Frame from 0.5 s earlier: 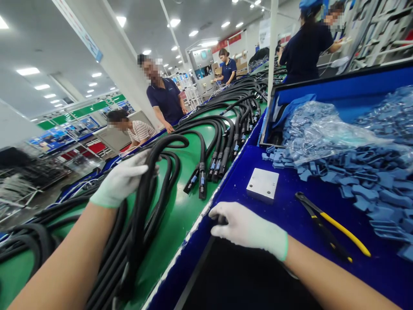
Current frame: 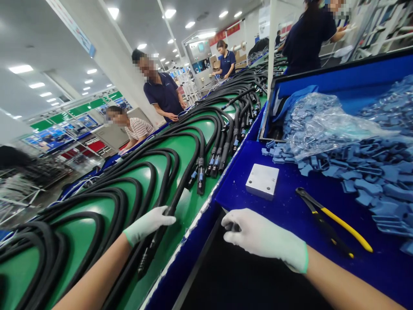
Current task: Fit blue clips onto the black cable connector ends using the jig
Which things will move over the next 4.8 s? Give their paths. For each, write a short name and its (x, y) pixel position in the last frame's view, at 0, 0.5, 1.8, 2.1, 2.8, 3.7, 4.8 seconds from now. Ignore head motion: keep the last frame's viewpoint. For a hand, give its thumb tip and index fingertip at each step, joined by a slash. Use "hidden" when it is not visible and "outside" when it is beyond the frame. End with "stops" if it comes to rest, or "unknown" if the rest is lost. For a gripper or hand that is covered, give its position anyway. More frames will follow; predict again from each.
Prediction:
black corrugated cable with connector end: (170, 209) (196, 168) (204, 184) (208, 184) (211, 182) (215, 185) (224, 88)
yellow and black cutting pliers: (326, 219) (326, 219) hidden (278, 204) (273, 210) (312, 208) (312, 208)
left hand: (177, 221)/(173, 220) (217, 196)/(217, 185) (262, 188)/(263, 184) (265, 189)/(268, 190) (276, 183)/(274, 176) (287, 209)/(304, 209) (263, 136)/(257, 132)
right hand: (228, 237)/(222, 228) (225, 230)/(217, 209) unknown

